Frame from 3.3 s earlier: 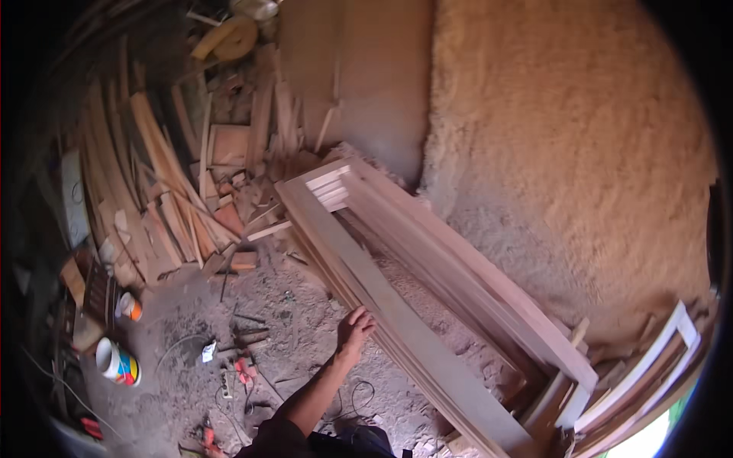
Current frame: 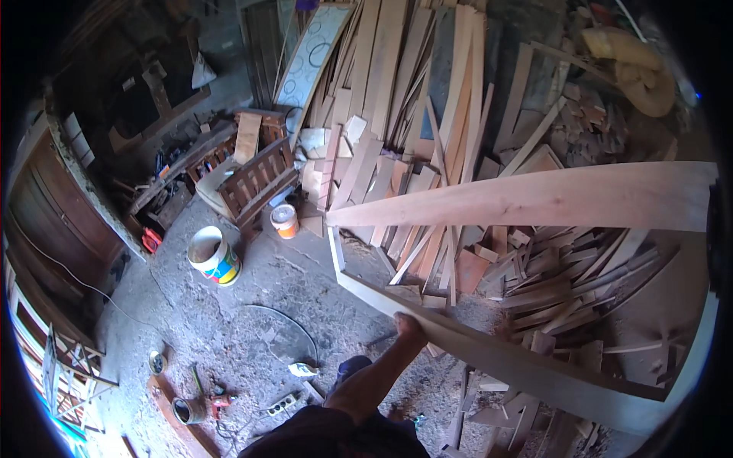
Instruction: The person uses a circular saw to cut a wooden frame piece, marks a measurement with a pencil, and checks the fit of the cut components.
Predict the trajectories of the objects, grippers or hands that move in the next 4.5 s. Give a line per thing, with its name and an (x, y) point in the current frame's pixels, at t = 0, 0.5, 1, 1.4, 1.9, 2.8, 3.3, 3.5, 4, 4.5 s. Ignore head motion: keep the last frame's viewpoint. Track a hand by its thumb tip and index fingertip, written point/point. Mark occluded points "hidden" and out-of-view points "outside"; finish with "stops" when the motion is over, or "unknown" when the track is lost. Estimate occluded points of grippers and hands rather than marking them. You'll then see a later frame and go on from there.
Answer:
long rectangular wooden frame: (481, 350) (439, 260) (429, 207) (436, 189) (435, 170) (428, 187) (428, 187) (428, 187) hidden hidden
left hand: (394, 310)/(414, 306) (388, 250)/(410, 246) (382, 212)/(401, 213) (384, 204)/(400, 214) (266, 223)/(270, 239) (282, 214)/(285, 227) (354, 207)/(353, 213) (392, 215)/(389, 219) (402, 310)/(401, 313) (411, 440)/(411, 440)

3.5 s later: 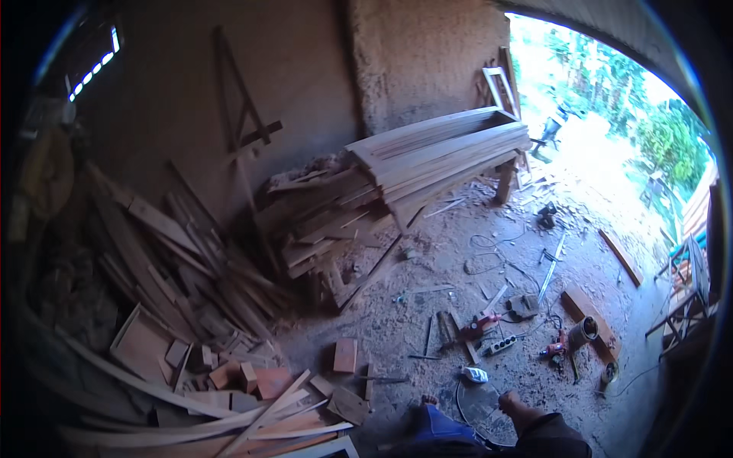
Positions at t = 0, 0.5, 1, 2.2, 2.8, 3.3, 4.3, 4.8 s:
left hand: outside (374, 361)/(375, 362) (429, 253)/(428, 257) (495, 143)/(488, 133) (508, 141)/(500, 128) (516, 137)/(501, 131) (531, 136)/(519, 125) (529, 140)/(523, 127)
right hand: (500, 400)/(499, 404) (509, 349)/(506, 351) (486, 328)/(484, 331) (552, 179)/(551, 184) (525, 138)/(526, 142) (531, 129)/(531, 129) (543, 135)/(541, 140) (543, 133)/(537, 137)

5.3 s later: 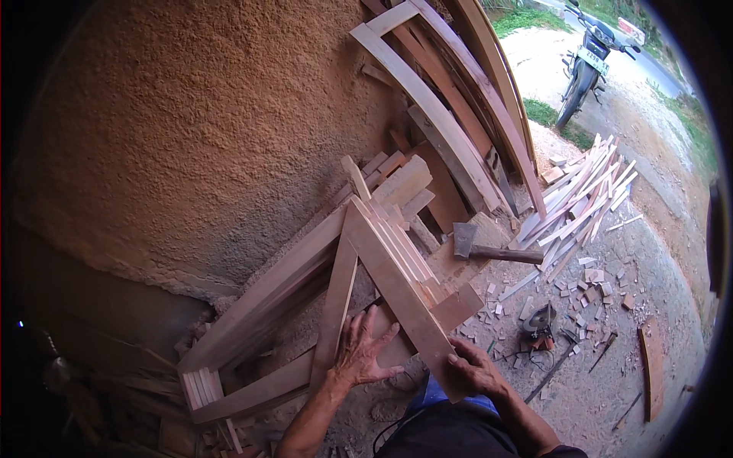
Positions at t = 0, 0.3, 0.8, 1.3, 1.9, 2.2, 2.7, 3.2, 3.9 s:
large wooden triangle square: (396, 292) (397, 289) (393, 292) (395, 302) (384, 307) (375, 306) (375, 299) (375, 293) (398, 280)
green pencil: (489, 351) (489, 351) (489, 351) (489, 351) (489, 351) (489, 351) (489, 351) (498, 342) (464, 330)
left hand: (399, 370)/(399, 324) (396, 369)/(399, 325) (393, 370)/(396, 327) (391, 371)/(395, 326) (378, 369)/(382, 322) (374, 359)/(377, 318) (399, 332)/(407, 280) (369, 352)/(364, 298) (392, 350)/(392, 305)
right hand: (451, 357)/(443, 343) (451, 355)/(443, 343) (477, 354)/(469, 353) (502, 406)/(497, 411) (466, 415)/(471, 412) (470, 395)/(474, 393) (468, 360)/(479, 354) (487, 351)/(488, 348) (458, 351)/(457, 342)

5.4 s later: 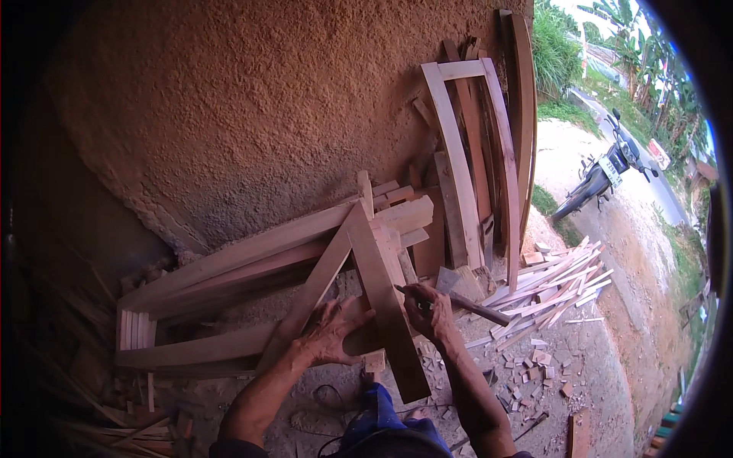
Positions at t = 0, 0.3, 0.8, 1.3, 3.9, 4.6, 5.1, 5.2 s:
long rectangular wooden frame: (243, 343) (243, 343) (243, 343) (243, 343) (299, 346) (253, 355) stops
large wooden triangle square: (381, 295) (382, 296) (379, 298) (377, 297) (416, 261) (377, 311) (372, 310) (369, 310)
green pencil: (409, 293) (409, 291) (411, 302) (434, 323) (448, 335) (412, 382) (407, 379) (406, 377)
left hand: (357, 363)/(374, 312) (357, 363)/(374, 314) (359, 364)/(374, 314) (357, 363)/(371, 312) (203, 349)/(188, 355) (355, 383)/(349, 324) (350, 374)/(362, 329) (349, 375)/(362, 330)
right hand: (410, 295)/(407, 290) (406, 293)/(401, 290) (414, 301)/(414, 301) (421, 317)/(428, 321) (437, 329)/(429, 330) (400, 376)/(400, 381) (395, 374)/(397, 375) (394, 374)/(396, 375)

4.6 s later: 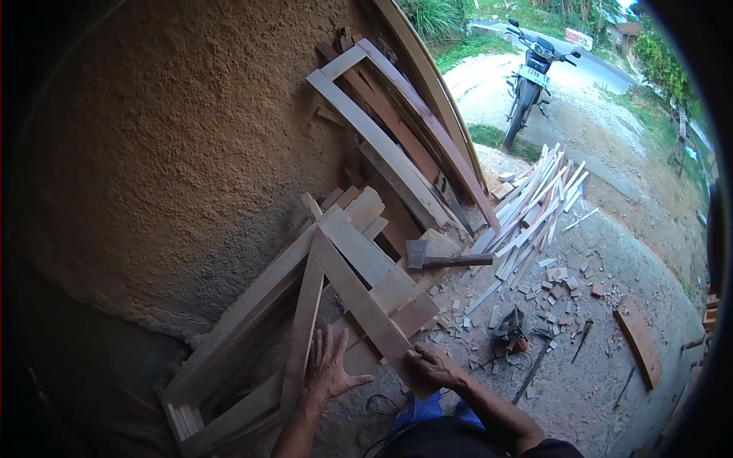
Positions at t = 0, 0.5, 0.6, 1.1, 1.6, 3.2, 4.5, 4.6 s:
large wooden triangle square: (361, 307) (356, 308) (353, 309) (353, 310) (352, 311) (312, 315) (364, 308) (362, 308)
green pencil: (424, 355) (417, 354) (415, 353) (415, 356) (413, 353) (449, 342) hidden hidden
red and black circular saw: (511, 334) (511, 334) (511, 334) (511, 334) (511, 334) (520, 336) (493, 327) (492, 328)
left hand: (373, 378)/(343, 330) (367, 373)/(356, 329) (366, 374)/(356, 329) (363, 376)/(355, 330) (361, 376)/(353, 330) (339, 404)/(320, 339) (375, 375)/(354, 320) (376, 375)/(355, 320)
right hand: (408, 354)/(414, 359) (402, 355)/(408, 355) (401, 355)/(407, 355) (399, 357)/(402, 355) (399, 356)/(397, 354) (497, 348)/(497, 348) (457, 370)/(469, 341) (456, 371)/(468, 341)

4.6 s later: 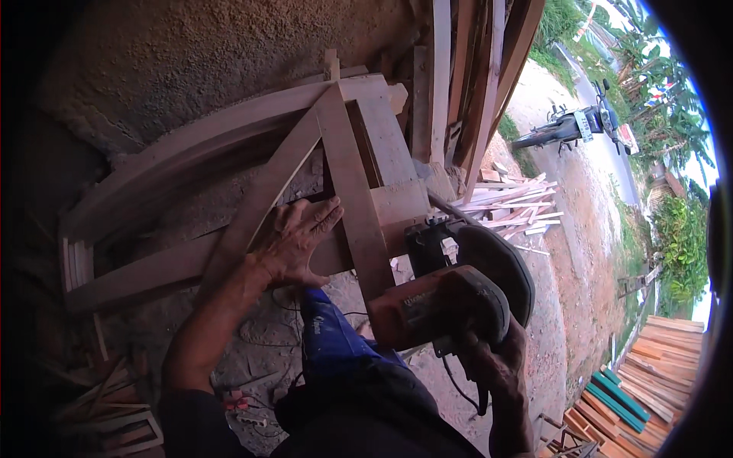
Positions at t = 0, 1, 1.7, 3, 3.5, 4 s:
large wooden triangle square: (353, 200) (353, 183) (346, 190) (341, 194) (341, 193) (349, 182)
red and black circular saw: (458, 294) (439, 296) (429, 305) (466, 300) (467, 297) (432, 303)
right hand: (464, 335)/(472, 305) (433, 346)/(440, 321) (431, 359)/(438, 325) (459, 343)/(473, 317) (461, 341)/(477, 314) (437, 361)/(443, 323)

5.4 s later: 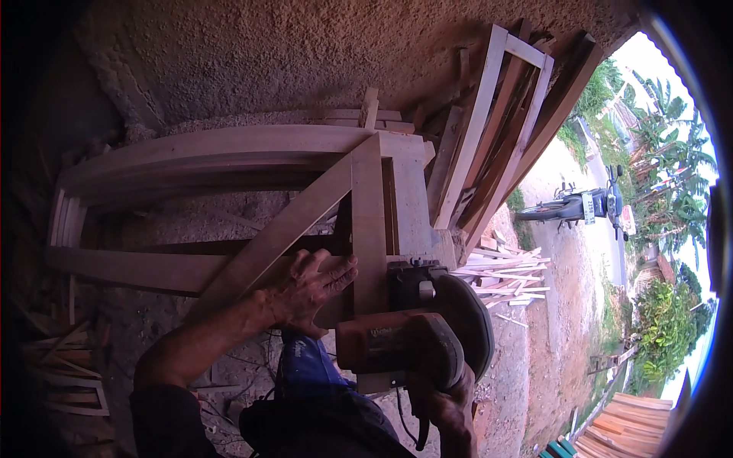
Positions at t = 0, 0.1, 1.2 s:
red and black circular saw: (421, 332) (421, 327) (424, 287)
right hand: (413, 373)/(416, 365) (414, 367)/(416, 361) (418, 323)/(417, 300)

